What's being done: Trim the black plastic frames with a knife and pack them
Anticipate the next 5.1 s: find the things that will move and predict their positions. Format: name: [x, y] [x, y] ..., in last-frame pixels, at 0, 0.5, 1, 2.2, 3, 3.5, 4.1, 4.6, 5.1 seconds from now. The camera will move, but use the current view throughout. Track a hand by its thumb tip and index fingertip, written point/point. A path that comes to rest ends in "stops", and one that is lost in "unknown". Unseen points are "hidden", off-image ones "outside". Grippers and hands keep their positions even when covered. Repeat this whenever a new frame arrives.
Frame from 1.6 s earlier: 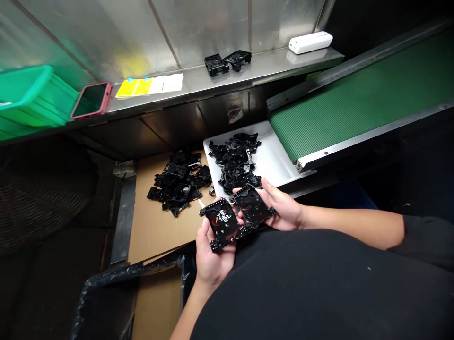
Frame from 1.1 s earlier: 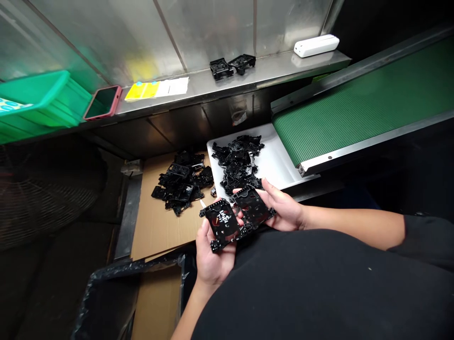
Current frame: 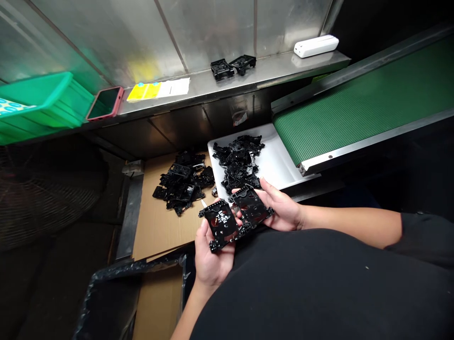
black plastic frame: [221, 224] [215, 227] [212, 229] [219, 230] [207, 237] [201, 241] [198, 243] [198, 240] [206, 237]
black plastic frame: [250, 208] [245, 211] [243, 214] [248, 216] [239, 221] [235, 224] [232, 227] [233, 225] [241, 222]
left hand: [208, 216]/[220, 202] [203, 220]/[214, 205] [199, 222]/[212, 209] [205, 222]/[220, 214] [195, 229]/[214, 225] [190, 232]/[207, 228] [183, 233]/[201, 228] [182, 231]/[201, 227] [189, 226]/[209, 221]
right hand: [257, 179]/[233, 187] [256, 180]/[228, 195] [258, 182]/[226, 196] [262, 184]/[230, 196] [252, 189]/[220, 201] [247, 192]/[217, 204] [244, 195]/[214, 205] [245, 195]/[216, 203] [252, 193]/[223, 200]

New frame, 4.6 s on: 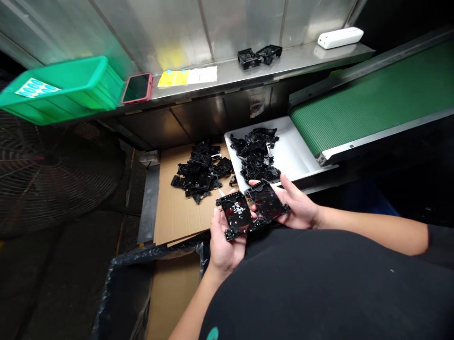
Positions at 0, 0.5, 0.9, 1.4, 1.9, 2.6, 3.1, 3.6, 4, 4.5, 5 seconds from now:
black plastic frame: [236, 213] [243, 211] [249, 208] [254, 210] [256, 211] [255, 209] [255, 207] [256, 201] [260, 199] [269, 198] [285, 196]
black plastic frame: [266, 202] [273, 200] [280, 197] [283, 197] [283, 198] [282, 196] [281, 194] [282, 190] [286, 187] [294, 184] [311, 180]
left hand: [220, 205]/[239, 201] [226, 201]/[244, 197] [233, 198]/[253, 196] [237, 202]/[260, 197] [237, 202]/[263, 200] [236, 199]/[258, 192] [236, 197]/[260, 195] [239, 192]/[262, 191] [240, 190]/[264, 187] [251, 189]/[265, 177] [269, 186]/[279, 175]
right hand: [277, 174]/[248, 183] [284, 172]/[255, 179] [290, 170]/[261, 177] [292, 171]/[264, 178] [292, 171]/[264, 180] [291, 170]/[264, 179] [289, 168]/[262, 175] [290, 165]/[263, 172] [292, 162]/[267, 169] [300, 159]/[274, 168] [315, 157]/[289, 165]

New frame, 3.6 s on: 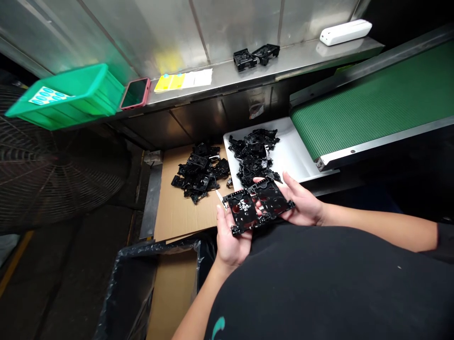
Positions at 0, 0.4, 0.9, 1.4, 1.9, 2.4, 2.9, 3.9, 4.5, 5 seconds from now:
black plastic frame: [241, 211] [246, 208] [255, 208] [273, 206] [300, 203] [313, 210] [320, 213] [332, 207] [311, 203] [313, 199]
black plastic frame: [271, 198] [274, 196] [283, 193] [301, 190] [330, 188] [341, 192] [352, 196] [362, 187] [365, 191] [356, 181]
left hand: [224, 200]/[248, 200] [226, 199]/[251, 196] [237, 198]/[253, 185] [255, 196]/[268, 183] [284, 192]/[295, 181] [297, 200]/[303, 186] [302, 204]/[310, 189] [328, 200]/[320, 197] [307, 193]/[309, 185] [301, 187]/[292, 176]
right hand: [280, 173]/[253, 179] [282, 171]/[256, 177] [290, 167]/[263, 175] [307, 165]/[279, 173] [335, 162]/[307, 171] [343, 166]/[317, 176] [359, 167]/[326, 177] [361, 168]/[344, 178] [364, 180]/[350, 180] [349, 173]/[340, 171]

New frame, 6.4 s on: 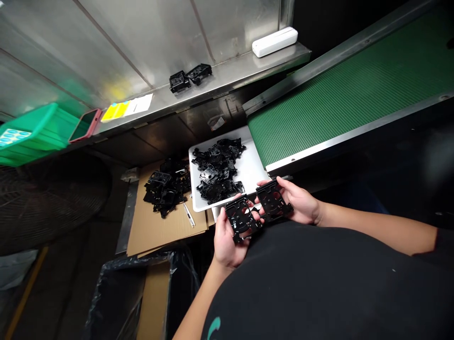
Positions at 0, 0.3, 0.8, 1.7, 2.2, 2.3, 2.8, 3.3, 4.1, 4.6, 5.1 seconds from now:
black plastic frame: [241, 217] [243, 220] [242, 223] [248, 223] [247, 223] [246, 223] [229, 227] [208, 232] [187, 246] [178, 258] [170, 268]
black plastic frame: [273, 201] [274, 204] [272, 207] [275, 208] [276, 212] [276, 212] [259, 216] [238, 222] [216, 236] [209, 247] [203, 251]
left hand: [226, 207]/[238, 194] [227, 209]/[241, 196] [226, 212]/[238, 199] [234, 211]/[247, 201] [231, 210]/[244, 199] [230, 211]/[243, 200] [215, 215]/[236, 211] [198, 221]/[216, 218] [179, 233]/[193, 232] [169, 245]/[180, 244] [161, 257]/[173, 253]
right hand: [275, 180]/[256, 184] [274, 182]/[253, 188] [274, 185]/[253, 190] [276, 184]/[257, 193] [276, 185]/[256, 198] [276, 186]/[256, 198] [260, 190]/[240, 200] [242, 198]/[222, 205] [220, 211]/[201, 217] [213, 222]/[192, 229] [205, 227]/[188, 232]

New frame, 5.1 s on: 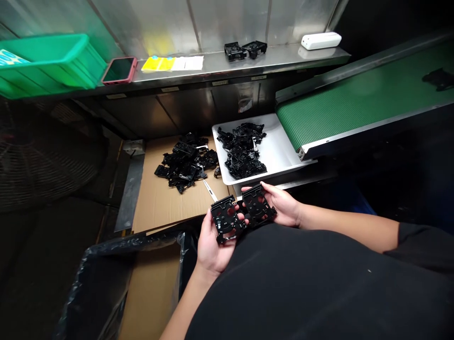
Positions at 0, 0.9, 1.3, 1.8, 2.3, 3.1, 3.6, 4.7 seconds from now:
black plastic frame: [227, 219] [229, 213] [230, 209] stops
black plastic frame: [258, 205] [260, 202] [259, 199] stops
left hand: [214, 210]/[232, 204] [217, 204]/[234, 199] [216, 200]/[232, 195] stops

